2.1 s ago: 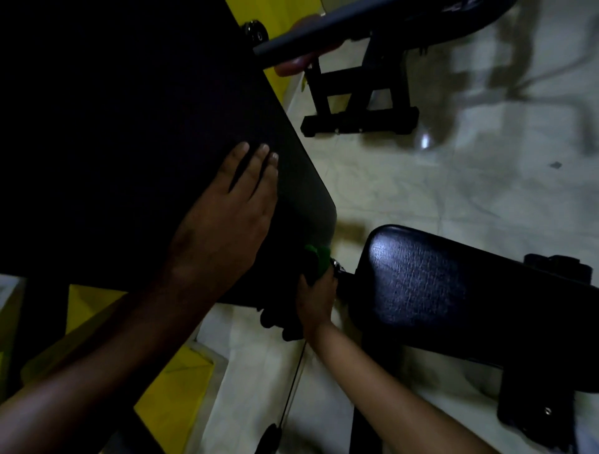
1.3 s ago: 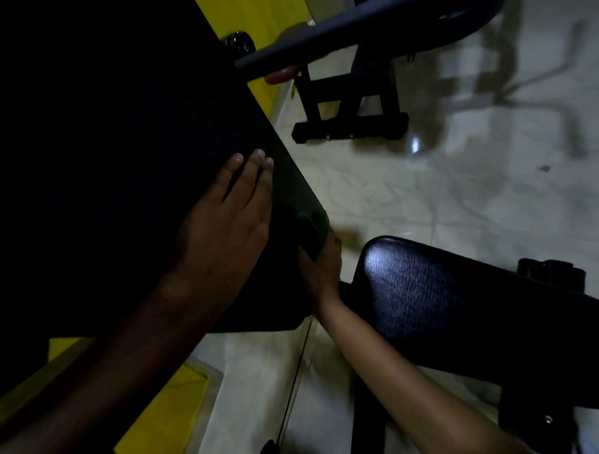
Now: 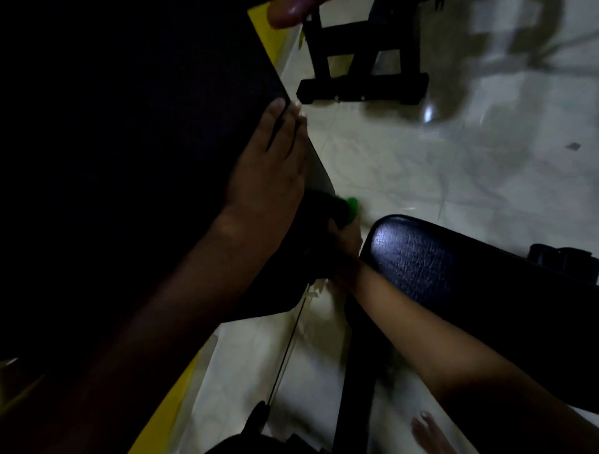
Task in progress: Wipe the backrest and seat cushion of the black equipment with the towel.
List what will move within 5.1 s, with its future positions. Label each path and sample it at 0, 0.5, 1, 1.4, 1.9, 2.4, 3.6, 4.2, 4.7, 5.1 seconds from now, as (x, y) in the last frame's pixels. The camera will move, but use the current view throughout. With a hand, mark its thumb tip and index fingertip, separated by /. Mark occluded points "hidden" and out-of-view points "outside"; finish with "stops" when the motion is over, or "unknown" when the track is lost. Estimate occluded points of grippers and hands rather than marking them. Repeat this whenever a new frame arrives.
green and black towel: (329, 225) (318, 260) (308, 275) (298, 131) hidden hidden hidden hidden hidden outside
left hand: (305, 173)/(316, 117) (300, 185)/(311, 129) (288, 187)/(309, 132) outside unknown
right hand: (328, 221)/(348, 215) (316, 249)/(319, 248) (307, 262)/(311, 258) (247, 136)/(283, 128) unknown

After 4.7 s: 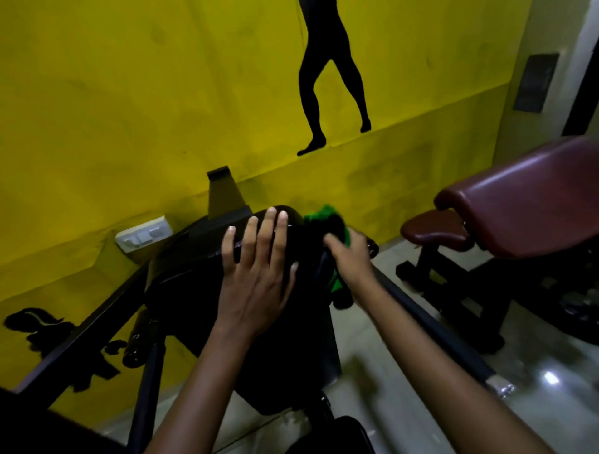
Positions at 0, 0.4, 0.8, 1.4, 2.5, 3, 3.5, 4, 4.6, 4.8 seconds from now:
green and black towel: (326, 243) (332, 273) (335, 294) (340, 314) (348, 350) (348, 354) (349, 365) (347, 392) (342, 310) (315, 248)
left hand: (290, 257)/(275, 212) (293, 270)/(283, 234) (294, 280)/(284, 248) (293, 310)/(284, 287) (299, 351)/(292, 333) (300, 362)/(292, 345) (298, 373)/(292, 359) (291, 393)/(287, 373) (285, 372)/(277, 336) (267, 339)/(256, 298)
right hand: (323, 247)/(319, 239) (328, 276)/(323, 265) (332, 293)/(328, 285) (334, 300)/(333, 298) (338, 335)/(338, 338) (341, 339)/(341, 343) (344, 353)/(344, 357) (336, 383)/(346, 381) (334, 308)/(343, 283) (301, 259)/(312, 218)

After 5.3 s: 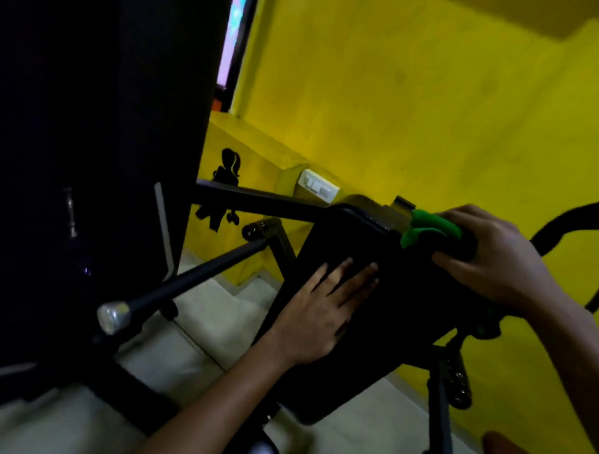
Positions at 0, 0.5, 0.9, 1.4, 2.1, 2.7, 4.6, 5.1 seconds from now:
green and black towel: (440, 242) (349, 190) (352, 186) (380, 199) (382, 214) (311, 208) hidden hidden
left hand: (348, 314)/(372, 275) (345, 311)/(340, 267) (328, 305)/(334, 264) (292, 261)/(315, 230) (313, 212)/(353, 198) (358, 193)/(387, 205) unknown
right hand: (427, 251)/(427, 217) (342, 196)/(338, 173) (349, 192)/(346, 168) (371, 204)/(389, 173) (369, 240)/(413, 195) (302, 211)/(318, 196) unknown

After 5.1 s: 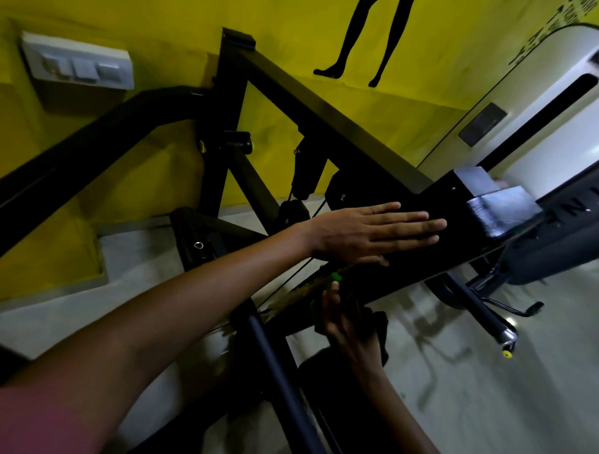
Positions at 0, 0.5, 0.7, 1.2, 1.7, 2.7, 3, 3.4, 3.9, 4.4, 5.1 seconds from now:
green and black towel: hidden (345, 316) (337, 315) (330, 321) (322, 315) hidden hidden (282, 313) (295, 287) (378, 356) outside

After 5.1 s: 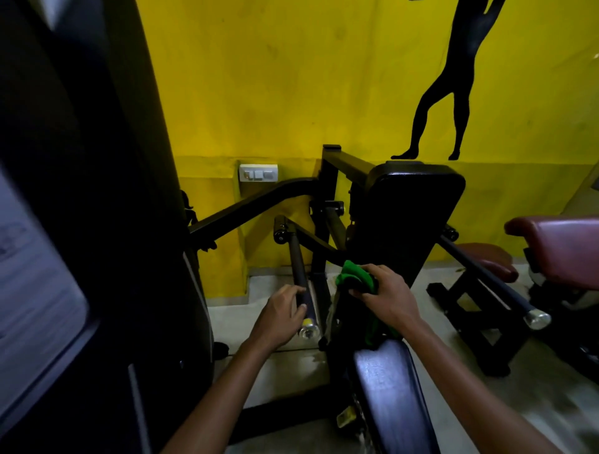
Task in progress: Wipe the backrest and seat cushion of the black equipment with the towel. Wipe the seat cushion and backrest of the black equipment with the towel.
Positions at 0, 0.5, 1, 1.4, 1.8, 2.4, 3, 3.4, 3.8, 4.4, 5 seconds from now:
green and black towel: (358, 288) (311, 304) (276, 352) outside hidden hidden hidden hidden outside outside outside
left hand: (303, 301)/(304, 287) (250, 320)/(248, 298) (213, 398)/(206, 370) outside unknown
right hand: (351, 291)/(357, 266) (298, 299)/(304, 268) (260, 352)/(254, 312) outside unknown

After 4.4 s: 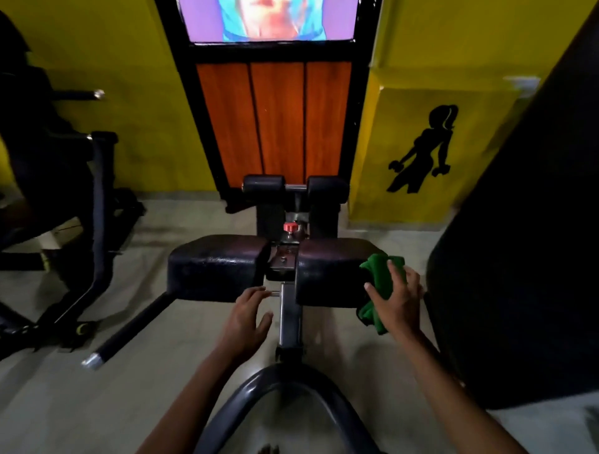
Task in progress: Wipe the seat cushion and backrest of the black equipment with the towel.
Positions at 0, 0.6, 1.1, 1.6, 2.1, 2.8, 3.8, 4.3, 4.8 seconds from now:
green and black towel: (380, 288) (306, 280) (380, 281) (391, 291) (383, 305) (310, 315) (318, 320) (277, 309) (297, 289)
left hand: (269, 312)/(270, 292) (274, 287)/(282, 264) (338, 286)/(343, 259) (345, 283)/(348, 259) (345, 282)/(355, 258) (340, 274)/(364, 263) (257, 265)/(261, 251) (256, 263)/(261, 249) (244, 263)/(247, 250)
right hand: (371, 281)/(391, 262) (306, 294)/(302, 268) (382, 280)/(398, 260) (394, 272)/(394, 278) (387, 297)/(401, 296) (324, 304)/(320, 307) (329, 310)/(324, 310) (291, 295)/(279, 292) (277, 304)/(278, 293)

